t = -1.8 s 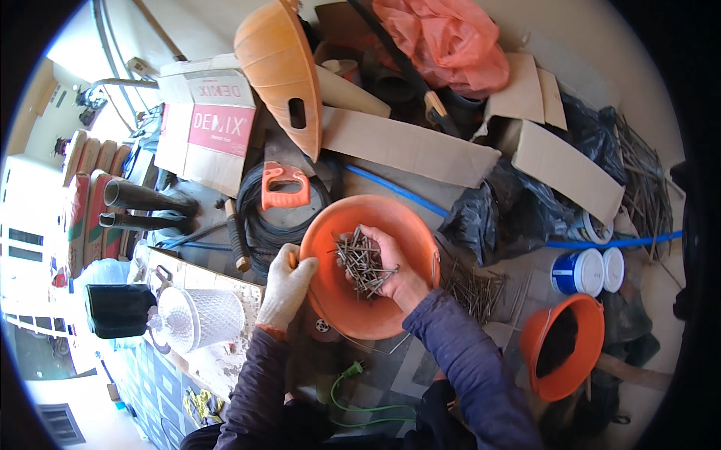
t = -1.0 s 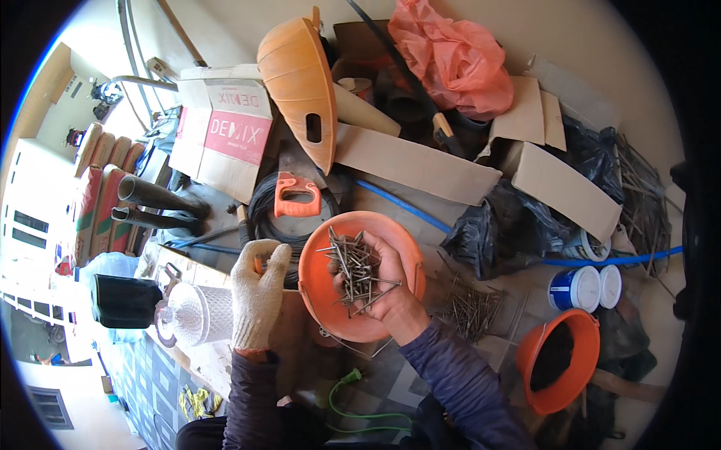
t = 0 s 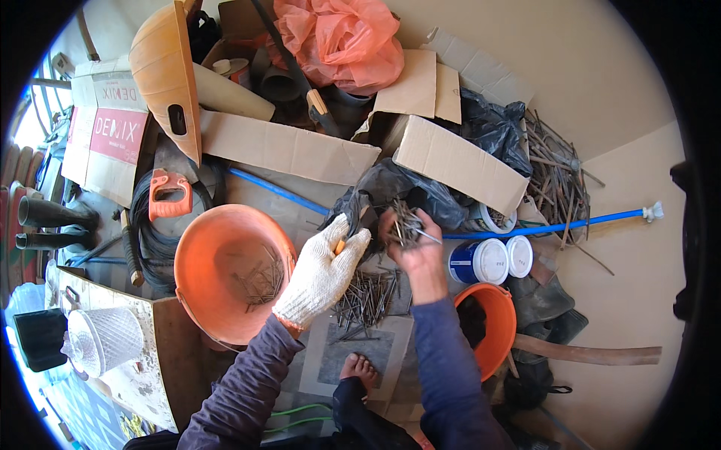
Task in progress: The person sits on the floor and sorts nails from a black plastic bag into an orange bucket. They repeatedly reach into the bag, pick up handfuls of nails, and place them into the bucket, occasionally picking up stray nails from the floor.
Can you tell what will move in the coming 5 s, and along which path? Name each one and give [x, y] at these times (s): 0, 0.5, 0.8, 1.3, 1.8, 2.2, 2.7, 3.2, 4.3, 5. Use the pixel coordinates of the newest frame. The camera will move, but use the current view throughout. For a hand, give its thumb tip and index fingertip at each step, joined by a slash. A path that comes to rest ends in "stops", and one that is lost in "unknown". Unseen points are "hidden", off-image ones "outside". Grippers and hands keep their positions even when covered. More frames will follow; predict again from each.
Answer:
orange bucket with wire handle: [234, 273] [234, 273] [234, 273] [263, 276] [259, 273] [233, 270] [257, 268] [263, 268] [263, 268] [271, 273]
small orange-handled tool: [339, 246] [249, 257] [216, 353] [251, 344] [254, 338] [257, 331] [212, 327] [208, 334] [258, 360] [264, 330]
handful of small rusty nails: [259, 281] [259, 281] [259, 281] [256, 284] [249, 275] [243, 266] [236, 254] [244, 256] hidden hidden
left hand: [365, 236]/[362, 222] [269, 261]/[261, 236] [225, 330]/[222, 342] [257, 334]/[260, 334] [249, 337]/[218, 316] [253, 327]/[216, 283] [229, 314]/[231, 314] [225, 319]/[203, 312] [275, 335]/[273, 347] [269, 322]/[270, 316]
right hand: [420, 205]/[398, 198] [410, 224]/[393, 216] [247, 271]/[253, 264] [255, 261]/[247, 250] [243, 259]/[248, 233] [228, 280]/[220, 274] [240, 230]/[230, 236] [254, 225]/[241, 233] [369, 246]/[364, 232] [285, 267]/[278, 256]

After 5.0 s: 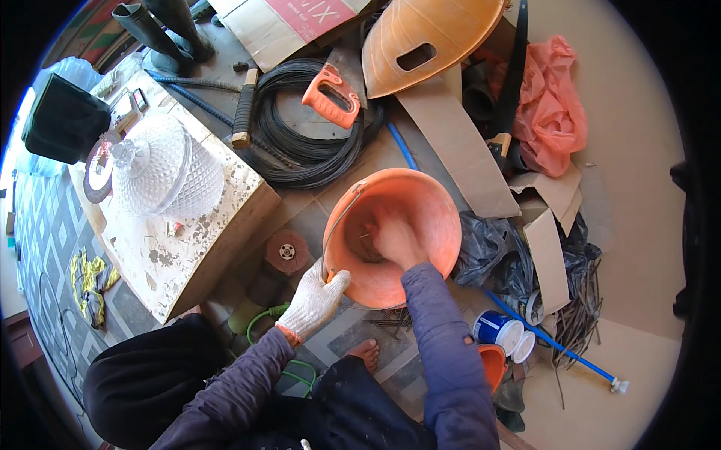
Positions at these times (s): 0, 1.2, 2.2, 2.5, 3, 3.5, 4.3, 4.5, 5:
orange bucket with wire handle: [392, 237] [412, 230] [391, 225] [391, 227] [406, 236] [404, 237] [388, 219] [383, 225] [383, 225]
small orange-handled tool: [331, 276] [324, 239] [311, 243] [313, 247] [345, 265] [342, 260] [304, 230] [275, 217] [349, 309]
few leftover nails: [370, 236] [368, 181] [508, 278] hidden hidden hidden hidden hidden hidden
left hand: [348, 273]/[342, 266] [342, 240]/[331, 246] [331, 248]/[320, 255] [335, 252]/[325, 260] [361, 263]/[345, 267] [357, 258]/[345, 262] [327, 229]/[311, 237] [307, 214]/[284, 215] [363, 323]/[354, 308]
right hand: [372, 233]/[369, 219] [381, 170]/[368, 165] [508, 255]/[502, 262] [518, 251]/[509, 243] [393, 211]/[393, 211] [375, 251]/[370, 249] [498, 253]/[506, 252] [482, 291]/[487, 286] [381, 293]/[423, 280]

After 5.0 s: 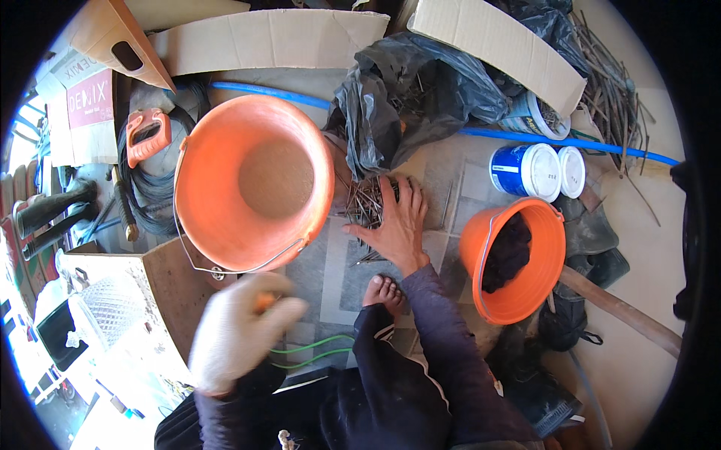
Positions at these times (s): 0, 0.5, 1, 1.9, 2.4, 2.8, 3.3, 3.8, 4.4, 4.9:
orange bucket with wire handle: [255, 183] [255, 183] [255, 183] [266, 203] [238, 198] [238, 197] [231, 198] [233, 197] [239, 198] [246, 197]
small orange-handled tool: [265, 301] [285, 288] [241, 291] [213, 267] [181, 269] [180, 267] [176, 269] [178, 270] [189, 270] [196, 269]
bunch of long rusty nails: [367, 202] [365, 204] [369, 205] [263, 223] [222, 202] [213, 206] [220, 205] [214, 205] [170, 228] [161, 243]
left hand: [287, 305]/[277, 292] [313, 295]/[297, 285] [220, 259]/[253, 261] [218, 260]/[208, 241] [192, 260]/[196, 246] [188, 256]/[192, 246] [185, 257]/[190, 249] [186, 259]/[192, 251] [196, 259]/[200, 252] [203, 258]/[203, 250]
right hand: [351, 224]/[385, 177] [360, 225]/[377, 190] [378, 219]/[387, 196] [299, 209]/[301, 176] [337, 185]/[348, 159] [408, 204]/[414, 183] [317, 164]/[318, 139] [359, 189]/[391, 164] [364, 214]/[372, 208] [376, 182]/[379, 191]

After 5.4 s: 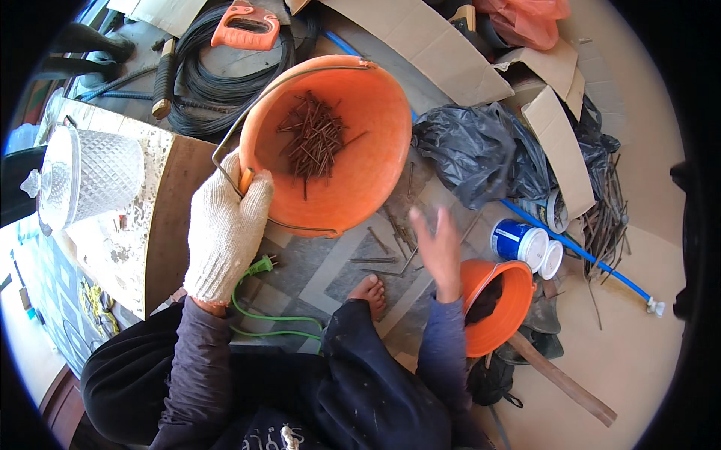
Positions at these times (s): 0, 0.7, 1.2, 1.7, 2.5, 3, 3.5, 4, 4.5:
orange bucket with wire handle: [326, 146] [326, 146] [325, 147] [329, 148] [311, 136] stops
small orange-handled tool: [246, 180] [247, 182] [250, 185] [254, 184] [221, 168] [216, 166] [221, 170] stops
small bunch of long nails: [383, 250] [370, 251] [361, 249] [418, 238] hidden hidden hidden hidden hidden
left hand: [265, 174]/[258, 164] [265, 176]/[256, 162] [267, 179]/[255, 155] [270, 178]/[260, 157] [244, 162]/[247, 157] stops
right hand: [408, 213]/[433, 196] [371, 270]/[381, 239] [369, 264]/[373, 252] [409, 233]/[415, 229] [425, 259]/[446, 257] [405, 180]/[415, 178] [404, 182]/[419, 179] [407, 186]/[419, 184] [376, 194]/[387, 192]

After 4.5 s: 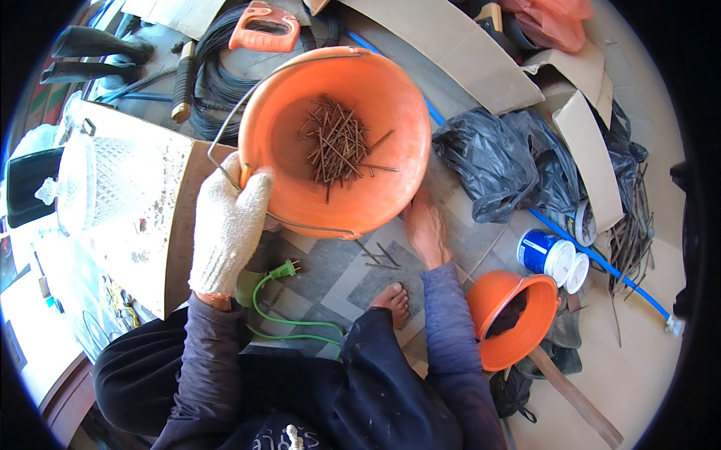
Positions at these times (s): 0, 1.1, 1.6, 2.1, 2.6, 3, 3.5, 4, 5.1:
orange bucket with wire handle: [335, 143] [326, 147] [328, 146] [325, 145] [322, 144] [338, 129] [395, 167] [413, 172] [413, 172]
small orange-handled tool: [244, 175] [253, 177] [256, 178] [255, 178] [248, 180] [252, 185] [209, 260] [170, 363] [616, 120]
bunch of long rusty nails: [337, 141] [317, 145] [313, 143] [312, 143] [314, 142] [327, 92] [477, 108] [564, 136] hidden
few stray nails: [380, 256] [373, 256] [366, 247] [396, 256] [396, 242] hidden hidden hidden hidden
left hand: [264, 170]/[265, 166] [272, 171]/[268, 163] [274, 173]/[270, 161] [273, 172]/[270, 161] [267, 173]/[266, 167] [268, 179]/[269, 168] [311, 198]/[310, 204] [220, 382]/[209, 380] [620, 155]/[609, 121]
right hand: [403, 200]/[414, 198] [374, 269]/[382, 249] [371, 263]/[380, 249] [400, 252]/[402, 249] [403, 242]/[412, 236] [409, 247]/[414, 237] [430, 429]/[410, 409] outside/[534, 409] [608, 205]/[588, 204]

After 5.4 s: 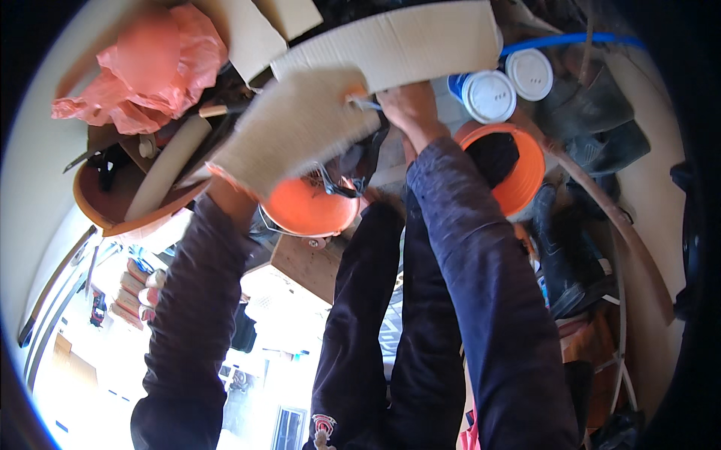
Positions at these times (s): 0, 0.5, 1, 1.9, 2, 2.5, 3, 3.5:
small orange-handled tool: [355, 97] [309, 136] [338, 60] [385, 85] [379, 83] [347, 74] [349, 71] [356, 77]
black plastic bag: [358, 152] [343, 140] [345, 137] [369, 143] [370, 149] [366, 129] [372, 125] [377, 110]
left hand: [364, 116]/[351, 88] [317, 141]/[300, 134] [353, 72]/[340, 67] [403, 101]/[377, 73] [411, 101]/[387, 74] [372, 81]/[356, 72] [370, 76]/[350, 64] [370, 77]/[359, 68]
right hand: [368, 81]/[382, 62] [364, 107]/[380, 95] [356, 151]/[365, 141] [422, 148]/[428, 139] [423, 149]/[430, 141] [386, 89]/[388, 79] [410, 93]/[404, 84] [413, 96]/[407, 84]

